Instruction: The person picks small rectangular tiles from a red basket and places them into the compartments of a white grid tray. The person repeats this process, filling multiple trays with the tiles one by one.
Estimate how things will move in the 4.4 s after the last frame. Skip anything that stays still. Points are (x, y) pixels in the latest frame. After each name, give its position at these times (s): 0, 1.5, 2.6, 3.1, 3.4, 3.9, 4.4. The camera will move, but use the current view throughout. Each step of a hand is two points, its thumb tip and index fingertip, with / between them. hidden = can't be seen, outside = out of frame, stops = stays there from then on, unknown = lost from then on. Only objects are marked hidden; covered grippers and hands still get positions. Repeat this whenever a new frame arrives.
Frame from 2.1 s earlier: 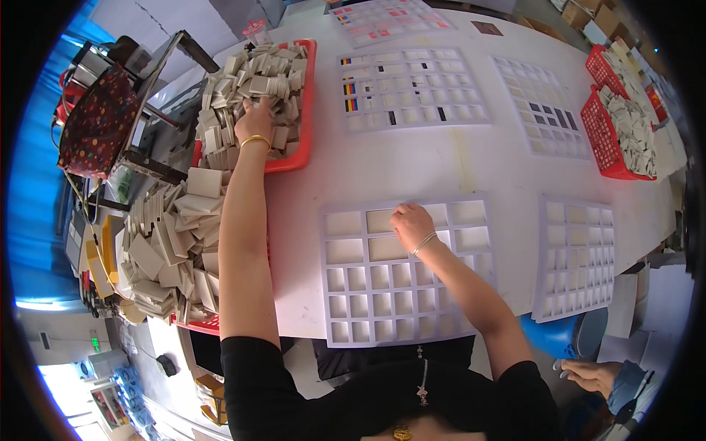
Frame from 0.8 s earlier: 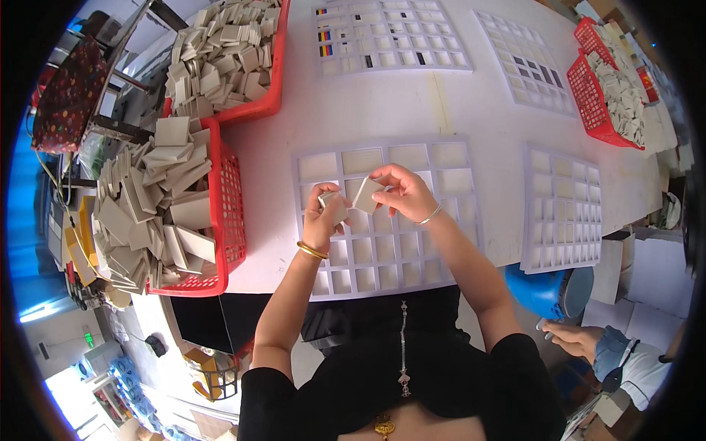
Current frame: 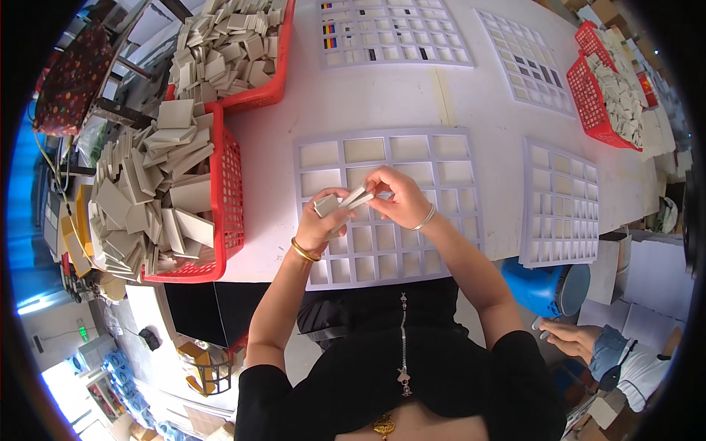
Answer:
bunch of small beige tiles: (329, 205) (331, 200) (345, 205) (356, 221) (356, 235) (364, 242) (365, 242)
small beige tile: (361, 201) (384, 203) stops
small beige tile: (351, 196) (351, 204) (361, 210) stops
small beige tile: hidden hidden hidden (364, 218) (391, 223) (386, 240) (385, 239)
left hand: (347, 208)/(348, 193) (335, 209)/(338, 200) (358, 202)/(358, 198) (345, 204)/(355, 202) (355, 230)/(351, 229) (357, 236)/(355, 228) (350, 241)/(356, 232)
right hand: (369, 202)/(369, 191) (389, 197)/(385, 190) (389, 209)/(385, 197) (364, 224)/(362, 203) (392, 221)/(393, 210) (388, 237)/(386, 229) (393, 248)/(390, 241)

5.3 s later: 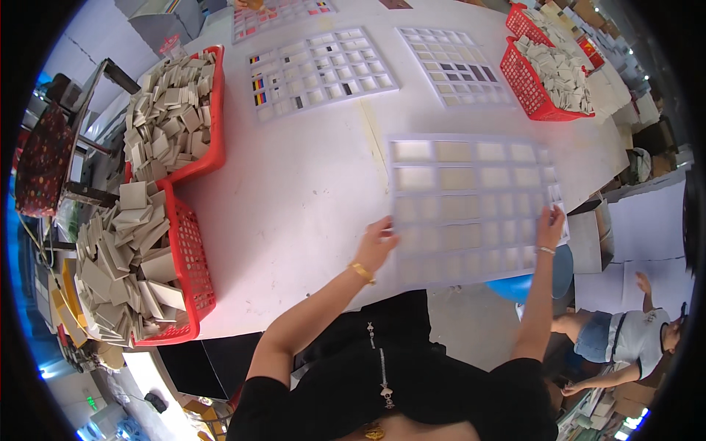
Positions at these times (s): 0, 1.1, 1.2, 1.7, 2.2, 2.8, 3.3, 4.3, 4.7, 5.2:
plain white grid tray: (477, 207) (568, 176) stops
white grid tray with multicolour stripes: (320, 72) (308, 82) (329, 98) (346, 231) (341, 244) stops
large beige rectangular tile: hidden hidden hidden hidden hidden (167, 295) (152, 288) (313, 223) (320, 223) (320, 222)
large beige rectangular tile: hidden hidden hidden hidden hidden hidden (159, 277) (358, 187) (320, 185) (309, 198)
left hand: (398, 238)/(393, 219) (264, 159)/(248, 143) (273, 169)/(258, 157) (287, 317)/(285, 307) (167, 293)/(162, 262) (170, 297)/(161, 284) (155, 299)/(143, 293) (301, 220)/(299, 215) (304, 220)/(305, 215) (307, 234)/(306, 235)
right hand: (545, 207)/(554, 206) (395, 97)/(405, 92) (417, 114)/(420, 115) (452, 244)/(466, 254) (448, 235)/(451, 225) (435, 240)/(436, 229) (376, 251)/(373, 235) (374, 190)/(382, 173) (333, 184)/(334, 172) (324, 191)/(320, 183)

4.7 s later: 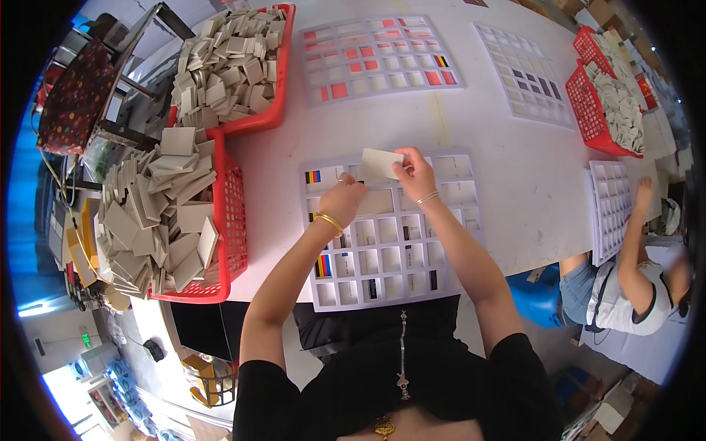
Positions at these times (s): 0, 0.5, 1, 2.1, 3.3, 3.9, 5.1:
large beige rectangular tile: (382, 164) (366, 175) stops
bunch of small beige tiles: hidden hidden hidden (264, 74) (355, 227) (347, 233) (363, 258)
left hand: (358, 197)/(359, 191) (357, 212)/(356, 212) (264, 94)/(271, 82) (258, 74)/(256, 76) (360, 233)/(363, 227) (353, 242)/(361, 223) (365, 258)/(360, 251)
right hand: (394, 165)/(397, 153) (382, 171)/(380, 162) (382, 178)/(378, 179) (365, 163)/(365, 155) (399, 214)/(395, 204) (391, 225)/(388, 218) (394, 257)/(392, 251)

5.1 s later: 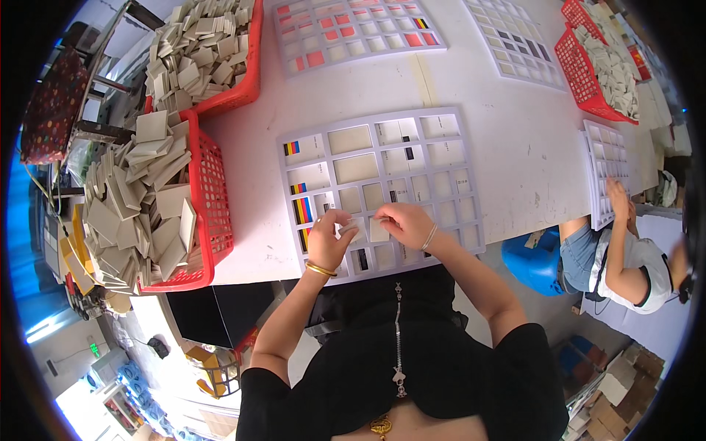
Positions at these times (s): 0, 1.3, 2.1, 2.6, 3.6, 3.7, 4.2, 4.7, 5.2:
white grid tray with multicolour stripes: (378, 194) (378, 195) (540, 170) (547, 172) stops
white grid tray with pink patches: (356, 29) (356, 29) (356, 29) (354, 27) (366, 189) stops
large beige rectangular tile: hidden hidden (172, 258) (172, 258) (172, 258) (172, 258) (174, 256) (141, 267) (334, 167)
large beige rectangular tile: (188, 224) (188, 224) (188, 224) (188, 224) (188, 224) (188, 224) (184, 228) (177, 230) (364, 109)
left hand: (353, 227)/(348, 221) (293, 243)/(273, 224) (371, 141)/(356, 118) (305, 107)/(279, 85) (278, 277)/(277, 267) (240, 277)/(239, 271) (175, 271)/(168, 261) (152, 281)/(143, 281) (319, 163)/(322, 155)
right hand: (384, 224)/(381, 218) (461, 204)/(480, 184) (552, 148)/(577, 142) (442, 58)/(459, 51) (484, 225)/(486, 206) (485, 210)/(490, 187) (221, 209)/(192, 209) (204, 220)/(195, 218) (386, 112)/(387, 103)

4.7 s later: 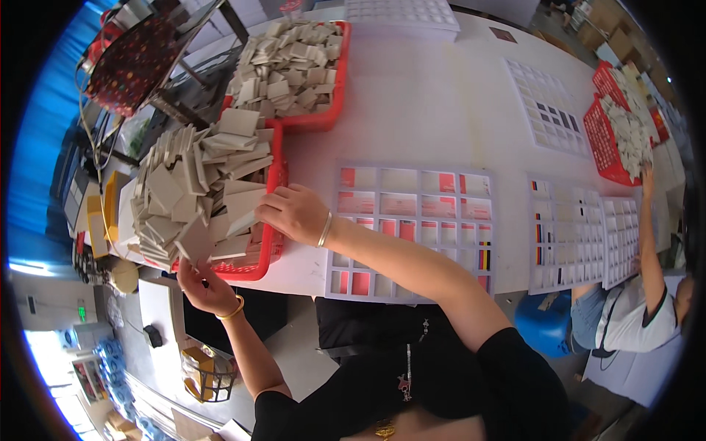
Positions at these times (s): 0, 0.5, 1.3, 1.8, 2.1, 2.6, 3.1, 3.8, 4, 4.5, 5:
large beige rectangular tile: (195, 241) (392, 204) (404, 206) stops
large beige rectangular tile: (245, 219) (427, 159) (400, 181) stops
bunch of small beige tiles: hidden hidden hidden hidden hidden hidden (293, 91) (332, 91) (366, 150) (390, 220) (370, 227)
left hand: (198, 260)/(189, 257) (376, 199)/(380, 193) (384, 215)/(404, 204) (384, 203)/(400, 200) (323, 107)/(327, 98) (293, 113)/(293, 113) (298, 112)/(299, 105) (328, 88)/(339, 77) (362, 147)/(376, 142) (381, 208)/(394, 215) (375, 217)/(374, 216)
right hand: (272, 219)/(263, 215) (441, 165)/(443, 157) (413, 179)/(409, 173) (412, 195)/(405, 189) (412, 199)/(405, 193) (405, 200)/(401, 195) (405, 203)/(400, 198) (420, 203)/(412, 196) (418, 198)/(409, 192) (393, 228)/(392, 206) (400, 222)/(400, 202)

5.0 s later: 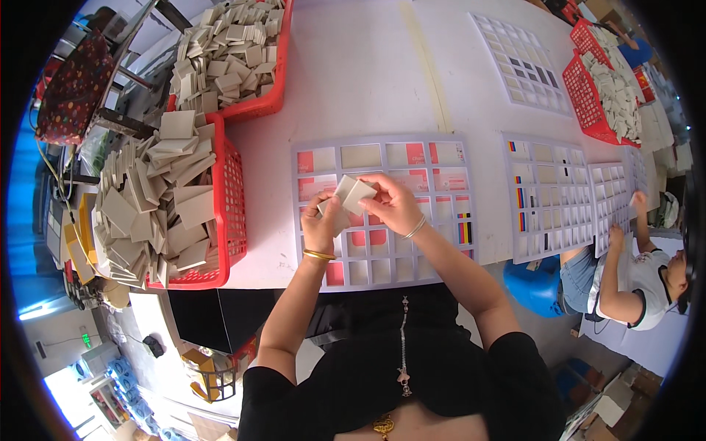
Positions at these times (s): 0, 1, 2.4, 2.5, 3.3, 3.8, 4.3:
bunch of small beige tiles: (332, 209) (334, 204) (362, 211) (356, 214) (358, 245) stops
small beige tile: (360, 197) (382, 206) hidden hidden (377, 214) stops
small beige tile: (346, 189) (353, 213) hidden hidden (356, 215) stops
small beige tile: hidden hidden (370, 207) (372, 213) (384, 247) stops
left hand: (336, 199)/(336, 197) (339, 214)/(341, 209) (354, 204)/(359, 199) (353, 212)/(354, 204) (351, 244)/(357, 234) (348, 250)/(353, 244) (352, 258)/(361, 251)
right hand: (362, 203)/(360, 180) (388, 203)/(387, 194) (366, 217)/(374, 198) (373, 213)/(380, 200) (389, 242)/(387, 234) (384, 241)/(383, 235) (382, 242)/(381, 238)

